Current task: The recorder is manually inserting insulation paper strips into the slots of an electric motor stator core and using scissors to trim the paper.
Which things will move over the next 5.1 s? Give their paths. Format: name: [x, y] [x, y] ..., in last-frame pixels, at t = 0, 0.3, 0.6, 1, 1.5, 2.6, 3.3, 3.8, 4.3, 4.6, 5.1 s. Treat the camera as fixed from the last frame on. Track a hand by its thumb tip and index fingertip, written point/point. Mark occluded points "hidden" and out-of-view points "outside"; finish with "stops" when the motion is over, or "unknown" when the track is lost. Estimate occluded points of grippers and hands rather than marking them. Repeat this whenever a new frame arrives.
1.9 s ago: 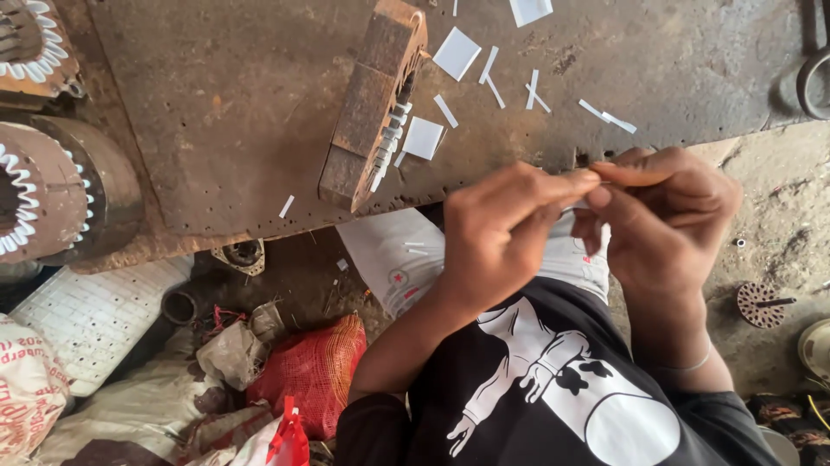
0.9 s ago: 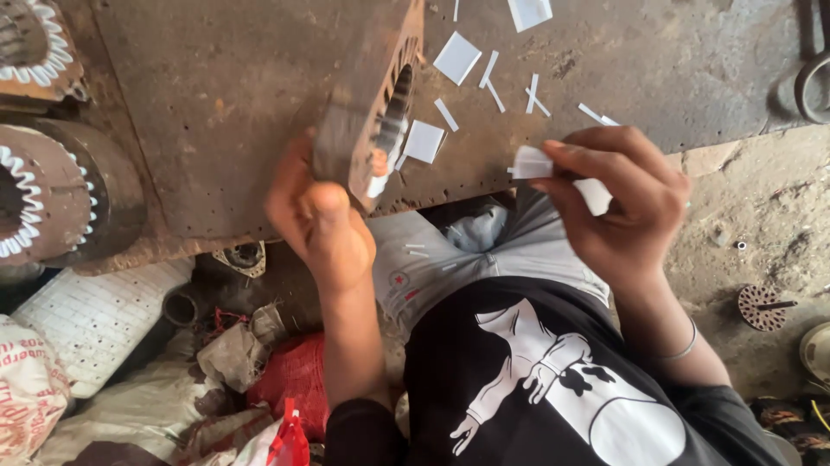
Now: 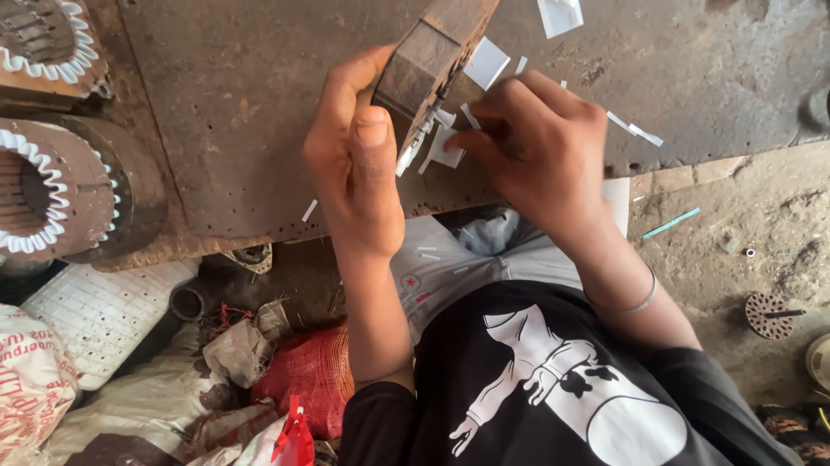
rusty slotted stator core: [431, 67] [432, 74] [428, 78] [428, 102] [450, 114] [438, 120] stops
white insulation paper piece: [446, 148] [446, 148] [460, 152] [520, 151] [568, 158] [558, 215] [458, 179] [444, 181] [439, 180] hidden hidden
white insulation paper piece: [486, 63] [486, 63] [486, 63] [486, 63] [486, 63] [486, 63] [486, 63] [486, 63] [486, 63] [486, 63] [511, 107]
left hand: [371, 120]/[391, 65] [370, 128]/[395, 73] [386, 114]/[420, 133] [447, 150]/[445, 145] [419, 150]/[389, 111] [546, 220]/[554, 196] [393, 273]/[350, 225] [424, 222]/[401, 161] [420, 220]/[402, 162] [424, 223]/[390, 158] [445, 164]/[388, 149]
right hand: [451, 133]/[484, 115] [451, 118]/[492, 110] [464, 201]/[472, 148] [524, 162]/[550, 133] [588, 152]/[600, 151] [571, 210]/[571, 209] [468, 185]/[471, 167] [469, 177]/[462, 170] [440, 191]/[468, 178] [444, 167]/[486, 160] [527, 146]/[512, 101]

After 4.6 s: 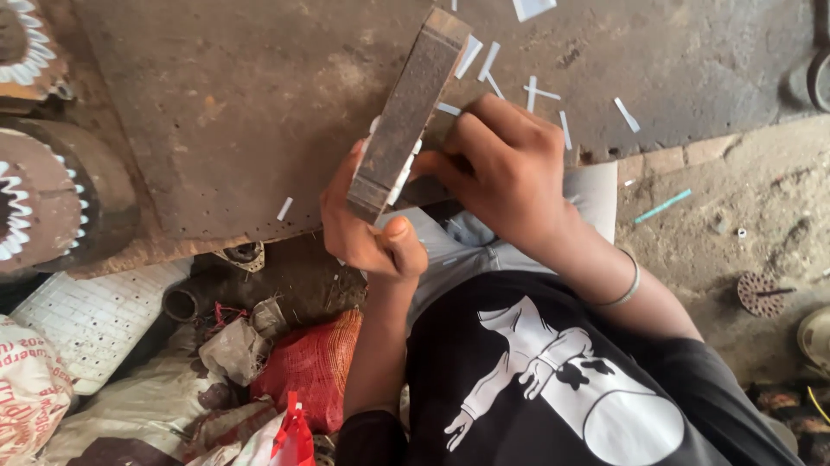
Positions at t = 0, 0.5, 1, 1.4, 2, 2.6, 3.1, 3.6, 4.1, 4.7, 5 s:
large metal scissors: [820, 67] [820, 67] [820, 67] [820, 67] [820, 67] [820, 67] [820, 67] outside [784, 146] [619, 245] [628, 251]
white insulation paper piece: [468, 56] [480, 95] [505, 218] [515, 220] [442, 172] [419, 166] hidden hidden hidden hidden hidden
white insulation paper piece: [534, 8] [534, 8] [534, 8] [534, 8] [534, 8] [534, 8] [531, 9] [533, 53] [523, 82] [568, 100] [582, 117]
left hand: [398, 219]/[362, 153] [422, 157]/[361, 144] [486, 230]/[461, 203] [527, 237]/[517, 217] [383, 277]/[349, 236] [399, 221]/[383, 148] [425, 154]/[357, 134] [507, 168]/[529, 131] [530, 99]/[531, 86] [566, 111]/[573, 88] [570, 115]/[593, 94]
right hand: [421, 159]/[463, 152] [504, 135]/[487, 89] [517, 211]/[517, 195] [549, 212]/[549, 207] [456, 172]/[463, 160] [438, 164]/[462, 157] [584, 79]/[555, 58] outside/[815, 60] [704, 217]/[767, 169] [649, 333]/[656, 209] [658, 330]/[645, 210]

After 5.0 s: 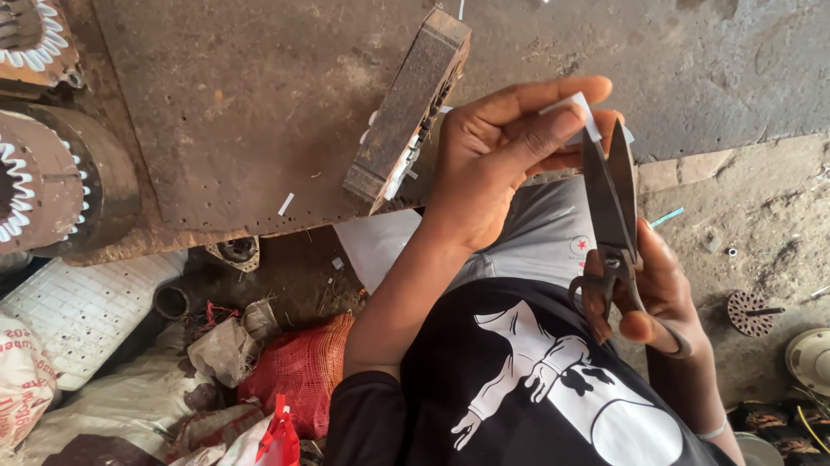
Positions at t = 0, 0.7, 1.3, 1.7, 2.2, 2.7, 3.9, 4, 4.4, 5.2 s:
large metal scissors: [617, 251] [623, 244] [611, 250] [614, 253] [795, 108] [789, 68] stops
white insulation paper piece: [576, 116] [578, 113] [596, 131] [611, 145] [546, 116] [598, 172] [536, 196] [537, 196] [430, 149] hidden
left hand: [565, 116]/[587, 97] [580, 122]/[592, 94] [579, 127]/[595, 101] [597, 148]/[605, 126] [547, 127]/[557, 109] [590, 200]/[595, 193] [547, 211]/[537, 198] [541, 209]/[529, 192] [359, 255]/[296, 165] [453, 199]/[378, 121]
right hand: [645, 331]/[635, 214] [618, 327]/[642, 228] [627, 331]/[642, 232] [624, 330]/[654, 230] [776, 169]/outside [611, 185]/[606, 203] [564, 209]/[555, 193] [538, 216]/[547, 182] [446, 154]/[454, 140] [431, 140]/[463, 129]

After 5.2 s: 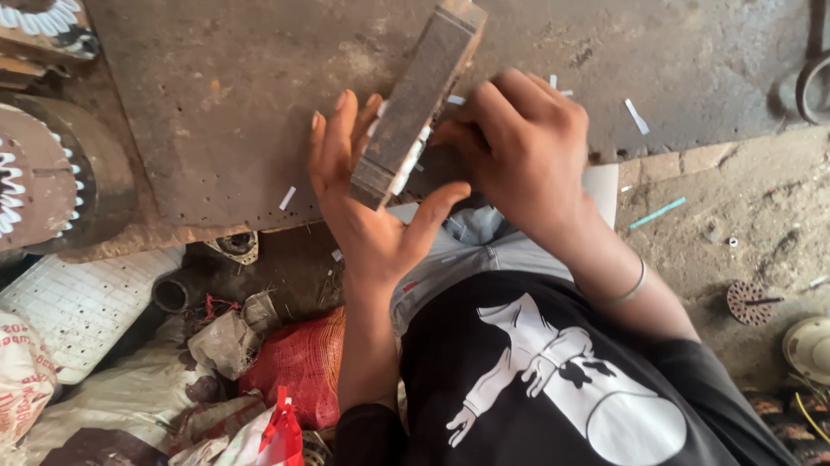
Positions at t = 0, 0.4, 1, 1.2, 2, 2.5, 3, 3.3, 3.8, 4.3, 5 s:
large metal scissors: [816, 65] [816, 65] outside [818, 68] [699, 200] [633, 233] [628, 230] [659, 239] [626, 239] [627, 234] [631, 252]
white insulation paper piece: hidden hidden [564, 37] [564, 37] [596, 82] [624, 105] [633, 107] [598, 85] [620, 111] [624, 117] [623, 117]
left hand: [468, 194]/[391, 112] [441, 134]/[337, 131] [460, 232]/[430, 229] [597, 134]/[600, 83] [606, 95]/[611, 62] [595, 104]/[617, 81] [611, 107]/[630, 76] [602, 103]/[589, 72] [602, 109]/[621, 89] [609, 123]/[627, 102] [600, 119]/[615, 97]
right hand: [445, 131]/[479, 121] [625, 42]/outside outside [806, 155]/[799, 123] [645, 253]/[642, 240] [652, 319]/[656, 198] [598, 304]/[651, 207] [643, 320]/[698, 224] [637, 317]/[655, 212] [608, 311]/[637, 200] [642, 328]/[651, 221]

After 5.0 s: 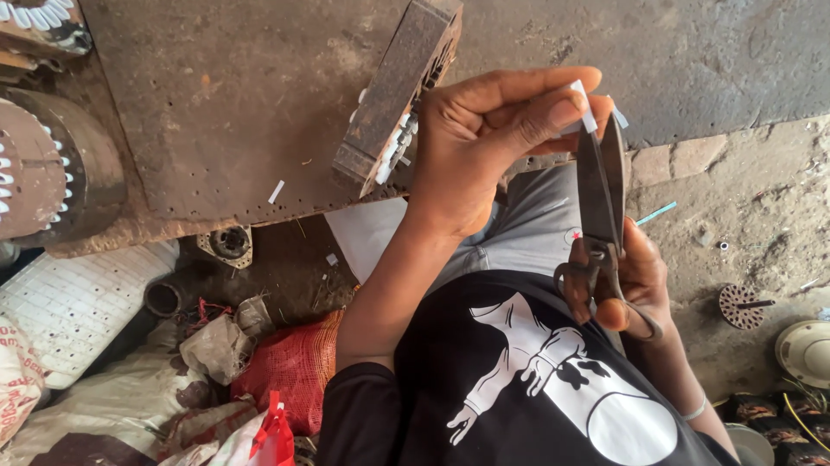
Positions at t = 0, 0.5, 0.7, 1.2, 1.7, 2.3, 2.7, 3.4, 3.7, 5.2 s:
large metal scissors: [602, 241] [594, 236] [594, 238] [624, 227] [732, 50] [727, 57] stops
white insulation paper piece: [581, 106] [578, 113] [583, 118] [569, 122] [573, 154] [585, 185] [599, 194] [601, 192] [567, 203] [480, 187]
left hand: [564, 110]/[578, 89] [566, 123]/[574, 102] [572, 126]/[586, 106] [564, 115]/[580, 96] [561, 162]/[570, 140] [571, 183]/[572, 169] [543, 168]/[549, 173] [587, 213]/[598, 191] [572, 226]/[562, 207] [464, 191]/[444, 172]
right hand: [618, 317]/[624, 212] [591, 312]/[619, 211] [591, 309]/[588, 207] [605, 284]/[615, 213] [699, 130]/[709, 101] [612, 189]/[607, 191] [643, 197]/[644, 188] [613, 200]/[621, 205] [590, 215]/[583, 199] [508, 181]/[491, 173]

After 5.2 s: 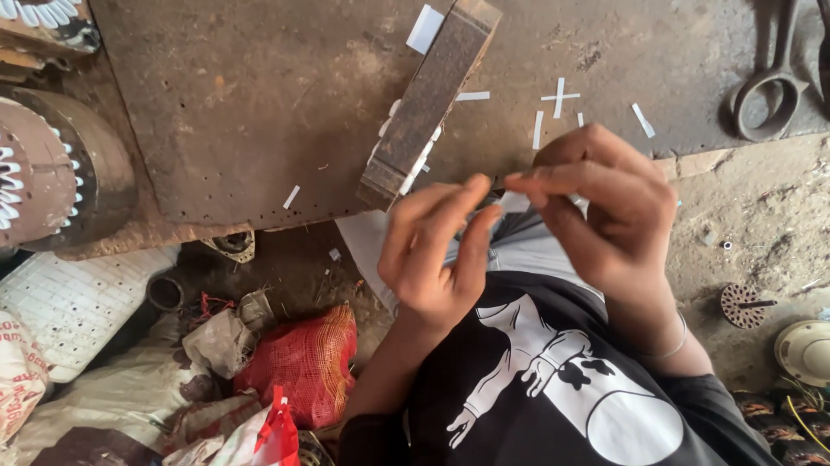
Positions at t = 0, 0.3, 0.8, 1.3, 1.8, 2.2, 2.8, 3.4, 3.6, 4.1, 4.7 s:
large metal scissors: [776, 67] [776, 67] [776, 67] [776, 67] [776, 67] [776, 67] [776, 67] [797, 67] [799, 132] [638, 250] [643, 254]
white insulation paper piece: [511, 198] [529, 207] [548, 227] [479, 152] [449, 127] hidden hidden hidden hidden hidden hidden
white insulation paper piece: [425, 28] [425, 28] [425, 28] [425, 28] [425, 28] [425, 28] [496, 51] [566, 106] [576, 132] [610, 104] [629, 119]
left hand: [491, 201]/[474, 183] [508, 214]/[515, 195] [550, 259]/[552, 224] [437, 265]/[430, 242] [338, 215]/[373, 73] [339, 211]/[384, 51] [342, 204]/[360, 99] [589, 130]/[574, 96] [570, 147]/[563, 129] [578, 102]/[593, 76] [582, 115]/[603, 88]
right hand: [535, 190]/[520, 183] [542, 193]/[555, 162] [569, 218]/[583, 216] [483, 158]/[499, 136] [455, 133]/[467, 125] [460, 120]/[494, 114] [538, 45]/[496, 8] [792, 149]/[788, 116] [717, 207]/[764, 167] [667, 335]/[652, 214] [662, 338]/[666, 225]

